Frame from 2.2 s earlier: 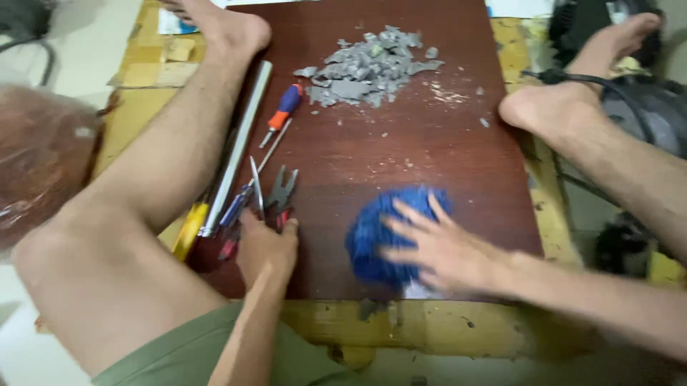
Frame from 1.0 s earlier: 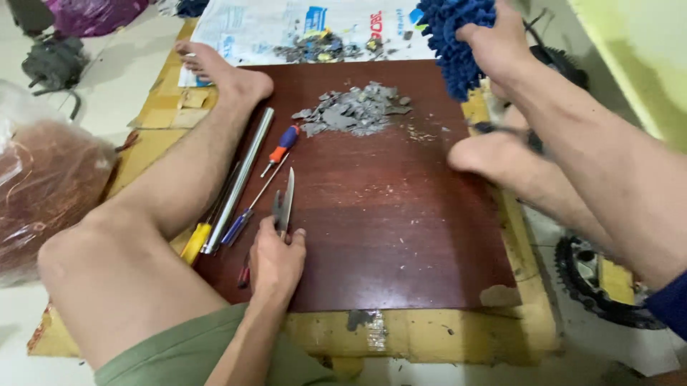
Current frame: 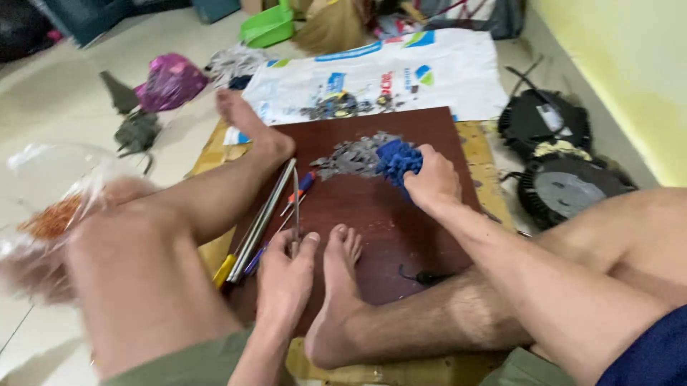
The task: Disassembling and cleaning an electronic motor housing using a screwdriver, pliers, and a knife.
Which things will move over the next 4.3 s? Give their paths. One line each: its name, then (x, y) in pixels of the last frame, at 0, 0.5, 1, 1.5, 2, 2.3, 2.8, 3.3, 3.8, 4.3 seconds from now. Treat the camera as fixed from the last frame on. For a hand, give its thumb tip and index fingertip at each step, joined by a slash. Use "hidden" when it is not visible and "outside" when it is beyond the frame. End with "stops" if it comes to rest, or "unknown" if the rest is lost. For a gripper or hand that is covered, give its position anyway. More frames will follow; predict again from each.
blue microfiber mitt: (397, 163) (399, 97) (376, 202) (340, 219) (385, 238) (393, 246) (395, 231) (396, 224) (396, 228) (378, 245)
wooden-handled knife: (296, 214) (344, 186) (357, 201) (343, 214) (362, 210) (360, 213) (356, 219) (360, 224) (361, 227) (361, 232)
left hand: (313, 236)/(305, 232) (347, 213)/(351, 213) (357, 187)/(364, 189) (350, 199)/(353, 201) (386, 220)/(379, 213) (376, 214)/(362, 209) (371, 226)/(355, 219) (371, 229)/(369, 228) (372, 237)/(370, 236) (365, 230)/(362, 231)
right hand: (409, 171)/(415, 154) (414, 104)/(430, 92) (395, 203)/(401, 187) (371, 221)/(379, 212) (415, 234)/(431, 229) (403, 274)/(417, 246) (407, 258)/(415, 228) (409, 253)/(418, 224) (397, 255)/(421, 227) (400, 277)/(402, 252)

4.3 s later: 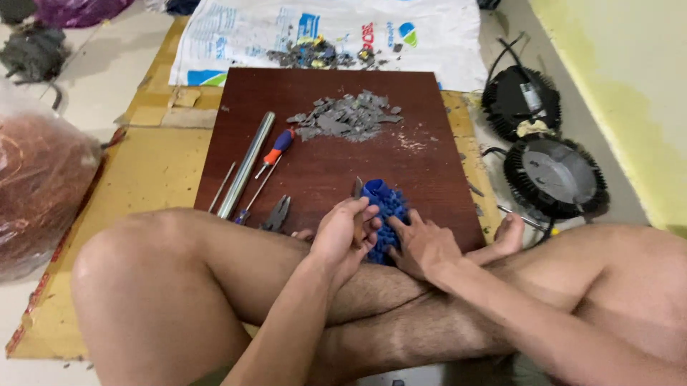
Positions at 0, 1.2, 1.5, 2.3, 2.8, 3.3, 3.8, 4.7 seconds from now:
blue microfiber mitt: (384, 218) (390, 108) (489, 172) (484, 162) stops
wooden-handled knife: (359, 202) (315, 193) (340, 197) (347, 200) (347, 195) (351, 191) (342, 188) hidden
black finned housing with label and cord: (521, 102) (521, 102) (521, 102) (495, 102) (494, 108) (493, 87) (441, 179) (427, 179)
left hand: (365, 200)/(359, 200) (344, 204)/(322, 193) (359, 211)/(357, 206) (357, 214)/(356, 194) (360, 207)/(346, 193) (360, 207)/(353, 196) (352, 207)/(344, 193) (198, 171)/(202, 156)
right hand: (391, 247)/(392, 222) (410, 126)/(409, 115) (468, 152)/(500, 156) (503, 103)/(489, 110) (506, 107)/(496, 118) (500, 93)/(508, 92) (462, 180)/(463, 180) (450, 169)/(457, 188)

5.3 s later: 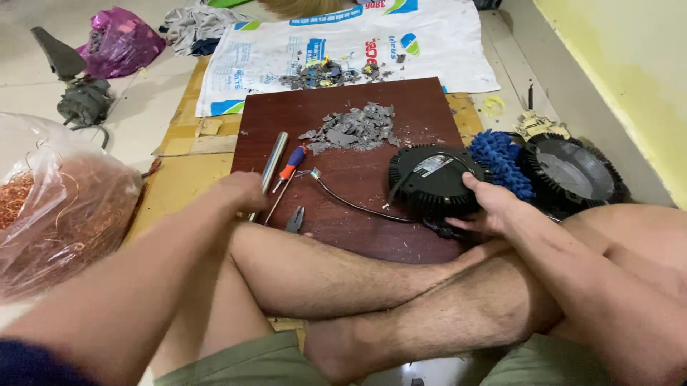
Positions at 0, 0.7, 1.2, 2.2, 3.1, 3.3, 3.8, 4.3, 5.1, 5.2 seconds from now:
black finned housing with label and cord: (435, 182) (427, 177) (427, 176) (425, 176) (424, 175) (424, 175) (424, 175) (424, 175) (421, 179) (419, 177)
black cable with connector: (445, 232) (445, 232) (445, 232) (445, 232) (422, 264) (416, 262) (420, 244) (434, 245) (445, 242) (445, 242)
left hand: (268, 204)/(259, 212) (361, 241)/(352, 235) (365, 259)/(359, 228) (362, 240)/(363, 223) (365, 239)/(361, 221) (364, 240)/(360, 222) (365, 241)/(360, 223) (364, 243)/(358, 218) (251, 231)/(244, 235) (254, 227)/(247, 228)
right hand: (463, 171)/(470, 191) (455, 167)/(465, 180) (450, 166)/(462, 180) (447, 162)/(458, 173) (436, 268)/(451, 265) (425, 293)/(442, 283) (449, 308)/(460, 283) (422, 291)/(432, 280) (426, 175)/(451, 192) (423, 176)/(452, 191)

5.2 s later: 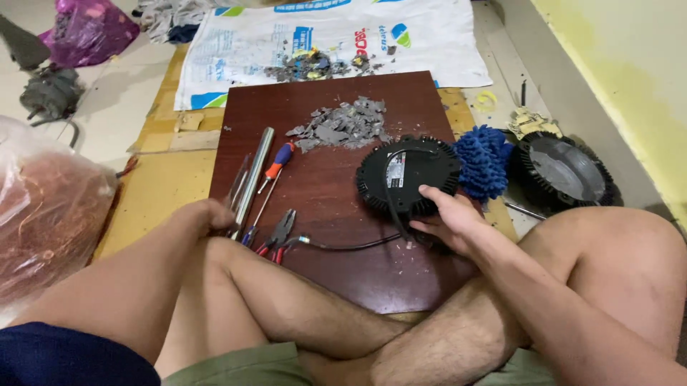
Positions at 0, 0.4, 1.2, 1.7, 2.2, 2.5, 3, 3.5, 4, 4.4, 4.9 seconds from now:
black finned housing with label and cord: (408, 177) (401, 183) (404, 190) (404, 192) (421, 191) (424, 202) (414, 197) stops
yellow and red screwdriver: (233, 195) (222, 214) (228, 204) (231, 198) (317, 253) (345, 276) (354, 273) (353, 276) (353, 276) (357, 246) (358, 243)
left hand: (237, 229)/(229, 229) (235, 206)/(222, 213) (235, 230)/(224, 224) (234, 218)/(226, 215) (333, 249)/(329, 232) (356, 284)/(354, 263) (354, 281)/(360, 246) (351, 281)/(358, 247) (353, 280)/(358, 246) (351, 283)/(356, 244) (358, 281)/(358, 242)
right hand: (414, 179)/(442, 192) (411, 192)/(441, 194) (421, 199)/(443, 201) (411, 193)/(434, 204) (423, 187)/(439, 157) (419, 201)/(424, 158) (397, 194)/(400, 156) stops

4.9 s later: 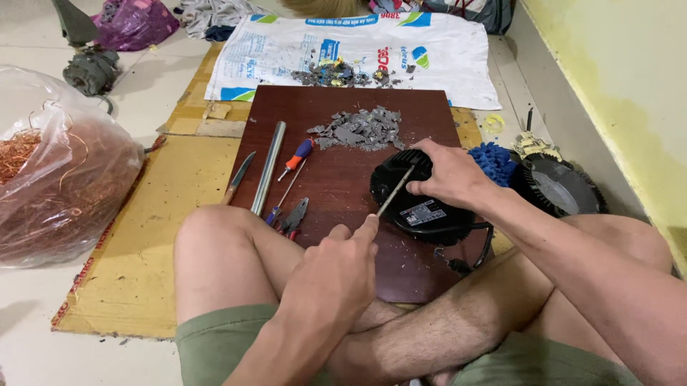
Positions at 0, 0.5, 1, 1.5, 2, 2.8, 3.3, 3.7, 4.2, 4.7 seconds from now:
yellow and red screwdriver: (376, 219) (362, 262) (363, 268) (362, 262) (364, 270) (359, 276) (366, 275) (361, 278) (362, 275) (358, 279)
left hand: (372, 251)/(375, 219) (384, 257)/(370, 248) (396, 261)/(376, 252) (391, 248)/(362, 254) (397, 264)/(365, 264) (379, 249)/(374, 265) (397, 251)/(373, 265) (375, 244)/(371, 266) (401, 251)/(372, 262) (383, 249)/(371, 266)

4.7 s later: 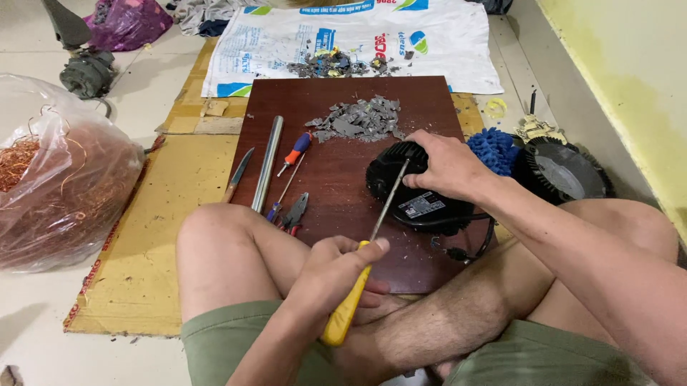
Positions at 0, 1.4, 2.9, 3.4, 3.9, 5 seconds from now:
yellow and red screwdriver: (356, 271) (361, 274) (357, 270) (354, 256) (402, 230) (402, 230)
left hand: (381, 241)/(370, 258) (365, 227)/(392, 257) (367, 229)/(384, 242) (357, 226)/(346, 230) (404, 159)/(396, 158) (388, 151)/(391, 158)
right hand: (405, 184)/(406, 147) (407, 183)/(408, 145) (401, 170)/(415, 143) (416, 170)/(408, 137) (416, 165)/(403, 132) (406, 158)/(397, 132)

